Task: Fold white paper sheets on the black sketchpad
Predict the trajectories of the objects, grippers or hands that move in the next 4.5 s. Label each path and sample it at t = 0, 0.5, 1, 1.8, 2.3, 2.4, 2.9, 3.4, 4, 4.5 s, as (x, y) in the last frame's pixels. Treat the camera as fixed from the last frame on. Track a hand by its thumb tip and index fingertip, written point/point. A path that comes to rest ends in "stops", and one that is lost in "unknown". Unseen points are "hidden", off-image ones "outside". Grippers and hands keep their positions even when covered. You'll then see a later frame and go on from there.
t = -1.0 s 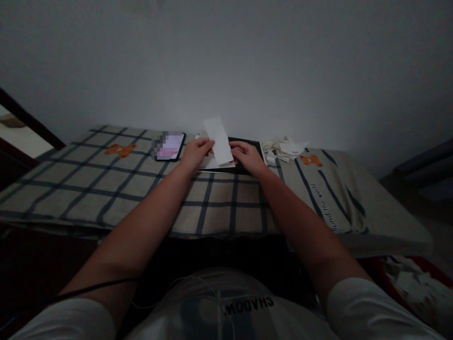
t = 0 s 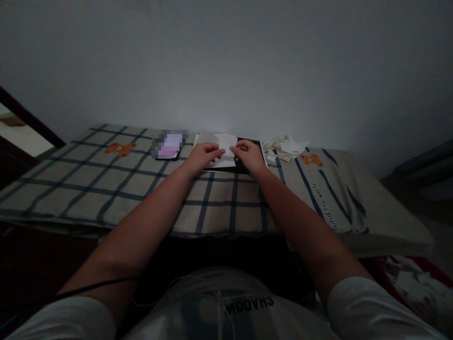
white paper sheet: (226, 146) (227, 147) (228, 147) (224, 142) (225, 141) (225, 140) (222, 138) (224, 149) (224, 152) (226, 153)
left hand: (226, 150)/(223, 153) (225, 151)/(220, 156) (226, 156)/(222, 161) (224, 151)/(220, 158) (225, 151)/(220, 158) (224, 150)/(220, 158) (222, 147)/(220, 154) (222, 148)/(220, 148) (217, 149)/(218, 146) (222, 152)/(220, 147)
right hand: (229, 147)/(235, 147) (229, 145)/(233, 150) (231, 145)/(234, 150) (228, 143)/(230, 150) (225, 152)/(228, 156) (226, 150)/(230, 154) (227, 147)/(230, 149) (228, 158)/(234, 157) (232, 148)/(233, 146) (232, 150)/(232, 148)

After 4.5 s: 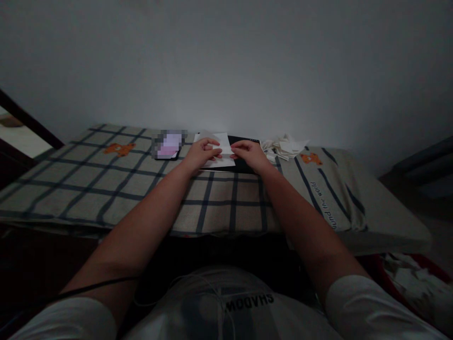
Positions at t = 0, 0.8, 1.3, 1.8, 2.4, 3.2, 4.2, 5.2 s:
white paper sheet: (212, 161) (212, 161) (212, 161) (212, 161) (212, 161) (212, 161) (212, 161) (210, 147)
left hand: (222, 152)/(220, 146) (226, 156)/(223, 158) (225, 157)/(222, 159) (224, 159)/(223, 161) (225, 152)/(222, 152) (226, 154)/(224, 150) (227, 151)/(224, 153) (222, 165)/(217, 151)
right hand: (231, 149)/(232, 148) (230, 154)/(227, 149) (229, 154)/(228, 155) (230, 154)/(229, 155) (224, 153)/(227, 154) (228, 150)/(225, 149) (226, 151)/(228, 152) (269, 152)/(269, 151)

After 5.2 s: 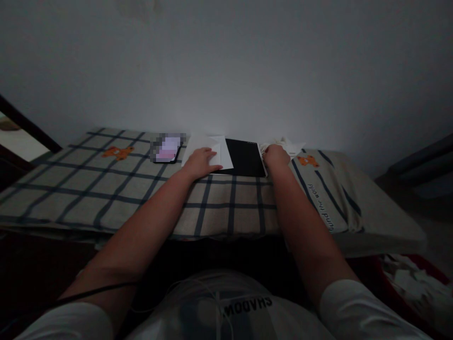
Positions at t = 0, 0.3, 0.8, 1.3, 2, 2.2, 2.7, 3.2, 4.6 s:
white paper sheet: (209, 150) (208, 150) (215, 148) (219, 153) (225, 141) (227, 139) (225, 143) (224, 146) (229, 156)
left hand: (221, 168)/(215, 154) (219, 161)/(217, 154) (225, 158)/(227, 153) unknown
right hand: (267, 154)/(266, 154) (254, 147)/(251, 145) (229, 155)/(227, 154) (236, 155)/(235, 150) (238, 146)/(243, 151) (238, 146)/(243, 151) (236, 145)/(236, 141) (238, 141)/(239, 152) (229, 151)/(230, 151)

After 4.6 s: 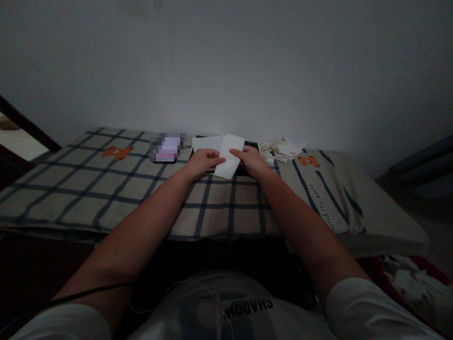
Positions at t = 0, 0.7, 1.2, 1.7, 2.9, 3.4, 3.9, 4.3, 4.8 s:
white paper sheet: (229, 156) (227, 157) (227, 158) (227, 159) (223, 148) (221, 147) (217, 145) (215, 142) (218, 147)
left hand: (228, 161)/(223, 161) (225, 156)/(220, 159) (225, 156)/(219, 160) (226, 157)/(218, 161) (218, 149)/(215, 151) (213, 147)/(213, 149) (211, 144)/(209, 147) (207, 143)/(206, 145) (211, 147)/(210, 150)
right hand: (229, 151)/(230, 151) (228, 150)/(230, 152) (230, 147)/(233, 152) (232, 146)/(234, 147) (230, 151)/(231, 152) (229, 155)/(230, 157) (225, 159)/(227, 160) (226, 160)/(227, 160) (228, 158)/(232, 166)

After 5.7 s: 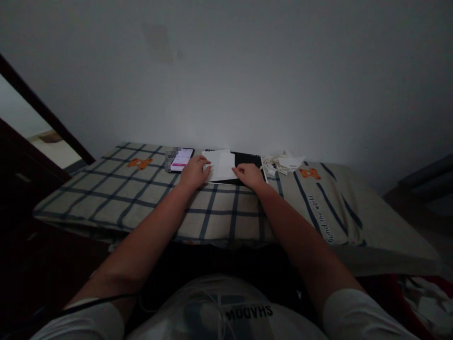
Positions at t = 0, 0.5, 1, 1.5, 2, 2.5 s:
left hand: (209, 167)/(210, 164) (190, 173)/(181, 165) stops

